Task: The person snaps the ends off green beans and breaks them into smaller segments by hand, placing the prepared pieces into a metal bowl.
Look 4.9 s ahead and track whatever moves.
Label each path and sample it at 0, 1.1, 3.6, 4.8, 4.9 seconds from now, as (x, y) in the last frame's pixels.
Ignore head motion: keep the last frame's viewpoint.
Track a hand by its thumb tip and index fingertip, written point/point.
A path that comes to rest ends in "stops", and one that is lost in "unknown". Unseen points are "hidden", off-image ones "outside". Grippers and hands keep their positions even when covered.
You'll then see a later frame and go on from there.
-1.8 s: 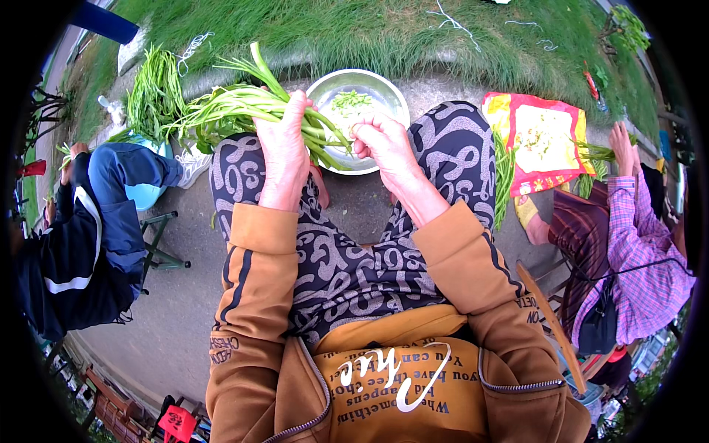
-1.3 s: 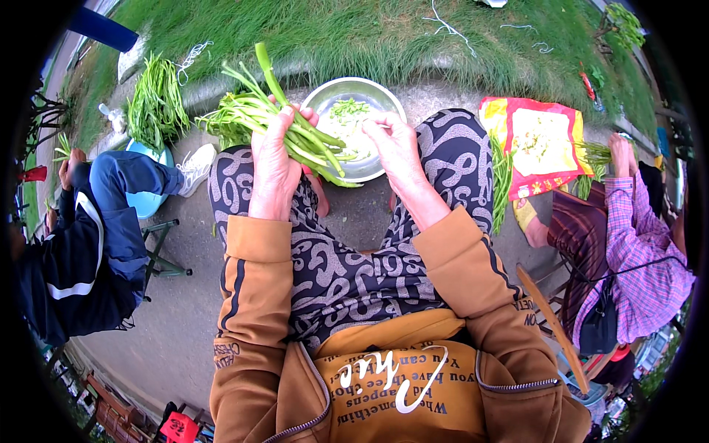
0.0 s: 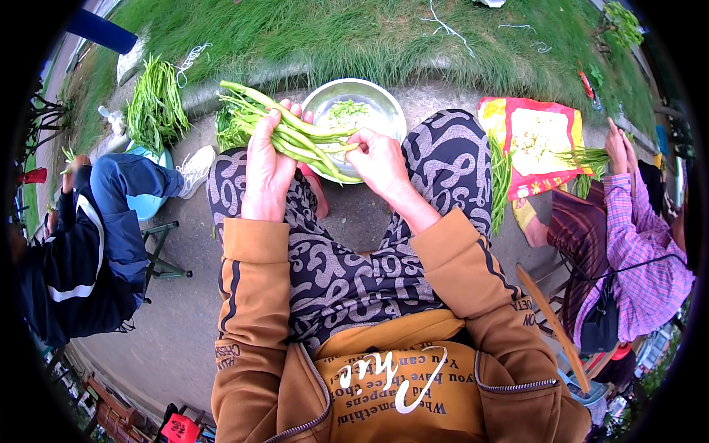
bunch of green vegetable stalks: (286, 131) (264, 127) (310, 122) (335, 118) (335, 117)
left hand: (278, 111)/(283, 103) (246, 109)/(253, 101) (341, 141)/(334, 118) (354, 172)/(353, 148) (353, 173)/(352, 146)
right hand: (355, 151)/(353, 149) (345, 161)/(341, 152) (354, 144)/(349, 141) (377, 119)/(372, 111) (377, 120)/(373, 112)

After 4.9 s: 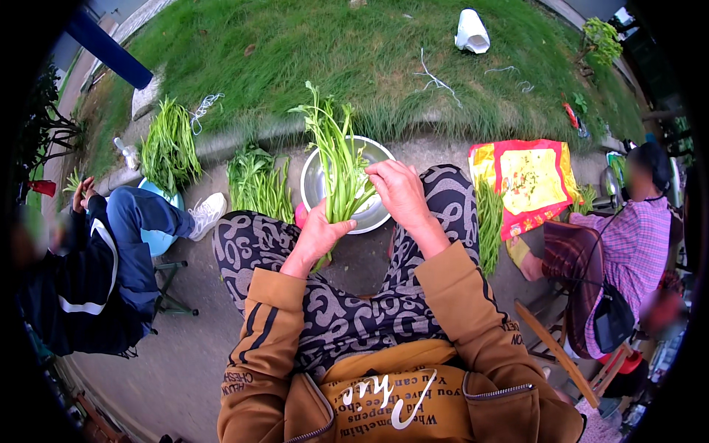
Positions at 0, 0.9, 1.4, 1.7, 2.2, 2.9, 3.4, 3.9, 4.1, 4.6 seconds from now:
bunch of green vegetable stalks: (339, 175) (340, 182) (331, 186) (333, 192) (321, 189) (317, 187) (349, 186) (335, 179) (319, 191) (320, 193)
left hand: (355, 224)/(353, 200) (358, 219)/(357, 202) (353, 216)/(352, 203) (355, 216)/(352, 207) (341, 213)/(341, 202) (334, 188)/(332, 176) (342, 184)/(352, 180) (339, 191)/(377, 194) (339, 201)/(362, 193) (345, 218)/(345, 215)
right hand: (375, 177)/(372, 170) (376, 171)/(372, 171) (374, 172)/(375, 167) (377, 170)/(375, 166) (394, 155)/(389, 153) (332, 226)/(337, 186) (350, 209)/(340, 196) (371, 226)/(345, 220) (345, 244)/(317, 254) (344, 201)/(346, 190)

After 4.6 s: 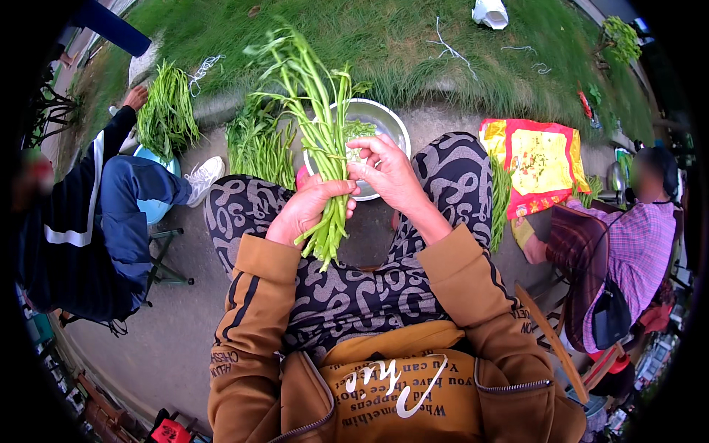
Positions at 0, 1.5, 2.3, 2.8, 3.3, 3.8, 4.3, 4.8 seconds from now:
bunch of green vegetable stalks: (328, 155) (313, 162) (313, 160) (322, 166) (330, 167) (321, 160) stops
left hand: (354, 183)/(353, 179) (328, 167)/(335, 152) (327, 166)/(331, 152) (344, 168)/(341, 154) (347, 166)/(348, 152) (336, 159)/(341, 143) (336, 163)/(342, 146) (341, 164)/(342, 147)
right hand: (354, 165)/(356, 153) (370, 156)/(371, 148) (375, 144)/(372, 138) (357, 162)/(354, 162) (353, 164)/(353, 164) (351, 177)/(340, 173) (377, 146)/(374, 151) (352, 172)/(347, 167)

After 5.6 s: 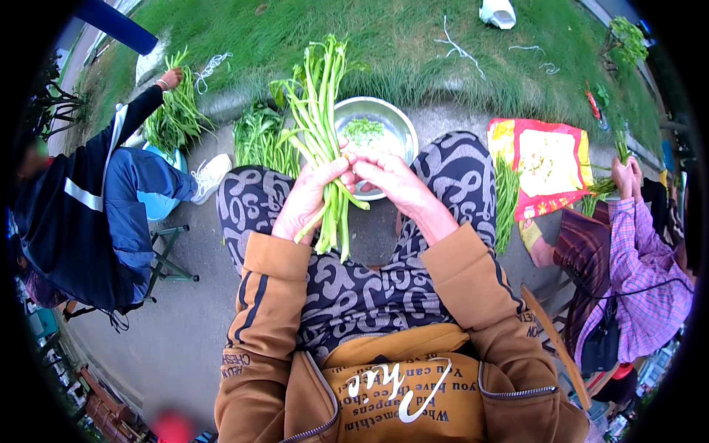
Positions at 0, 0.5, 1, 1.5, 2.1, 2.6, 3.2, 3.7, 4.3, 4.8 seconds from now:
bunch of green vegetable stalks: (325, 146) (329, 145) (325, 147) (357, 152) (332, 150) (309, 145) (332, 154) (338, 155) (280, 154) (327, 163)
small bunch of green vegetable stalks: hidden hidden hidden hidden hidden (379, 141) (373, 138) (381, 139) (420, 123) (386, 132)
left hand: (345, 159)/(345, 141) (350, 163)/(350, 147) (349, 167)/(349, 152) (368, 179)/(368, 172) (346, 159)/(348, 147) (320, 147)/(319, 139) (350, 164)/(349, 150) (353, 165)/(352, 156) (291, 141)/(289, 139) (350, 162)/(342, 152)
right hand: (357, 164)/(344, 161) (360, 164)/(358, 166) (376, 142)/(379, 147) (356, 156)/(367, 149) (354, 160)/(349, 163) (380, 149)/(371, 147) (356, 156)/(351, 152) (362, 155)/(359, 150) (414, 123)/(409, 113) (375, 140)/(369, 126)

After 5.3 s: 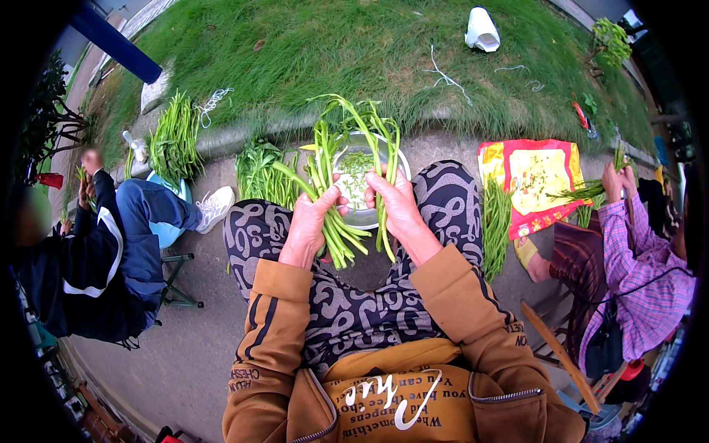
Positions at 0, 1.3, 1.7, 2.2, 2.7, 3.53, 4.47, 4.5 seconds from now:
small bunch of green vegetable stalks: (383, 168) (376, 158) (379, 157) (398, 150) (370, 159) (373, 158) (382, 156) (380, 158)
left hand: (335, 184)/(337, 177) (335, 187)/(337, 188) (337, 191)/(339, 189) (339, 192)/(343, 191) (328, 189)/(331, 192) (334, 191)/(335, 195) (332, 192)/(342, 192) (333, 193)/(343, 192)

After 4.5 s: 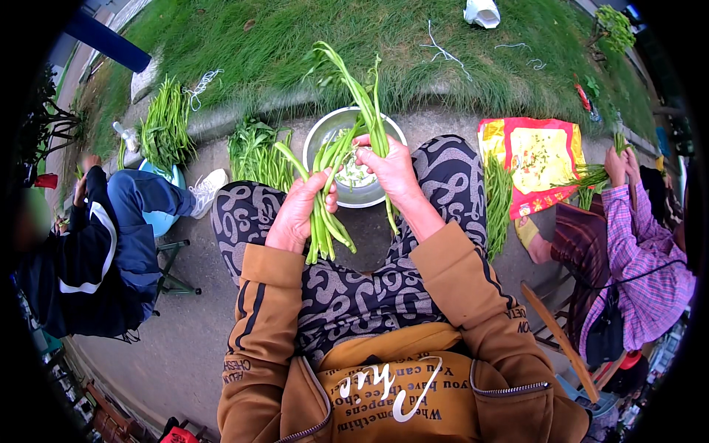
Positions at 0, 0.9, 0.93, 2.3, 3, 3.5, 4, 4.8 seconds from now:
bunch of green vegetable stalks: (321, 188) (324, 189) (324, 189) (326, 189) (325, 181) (306, 171) (317, 182) (315, 183)
small bunch of green vegetable stalks: (377, 133) (382, 138) (382, 138) (383, 140) (367, 152) (402, 137) (379, 129) (388, 136)
left hand: (327, 170)/(338, 169) (329, 169)/(340, 168) (329, 168)/(341, 168) (333, 168)/(344, 168) (339, 169)/(339, 162) (317, 164)/(319, 161) (334, 171)/(333, 168) (330, 171)/(331, 164)
right hand: (359, 150)/(359, 144) (363, 151)/(364, 150) (363, 150)/(364, 150) (364, 151)/(366, 150) (352, 152)/(349, 154) (382, 133)/(381, 135) (361, 150)/(359, 143) (367, 147)/(367, 142)

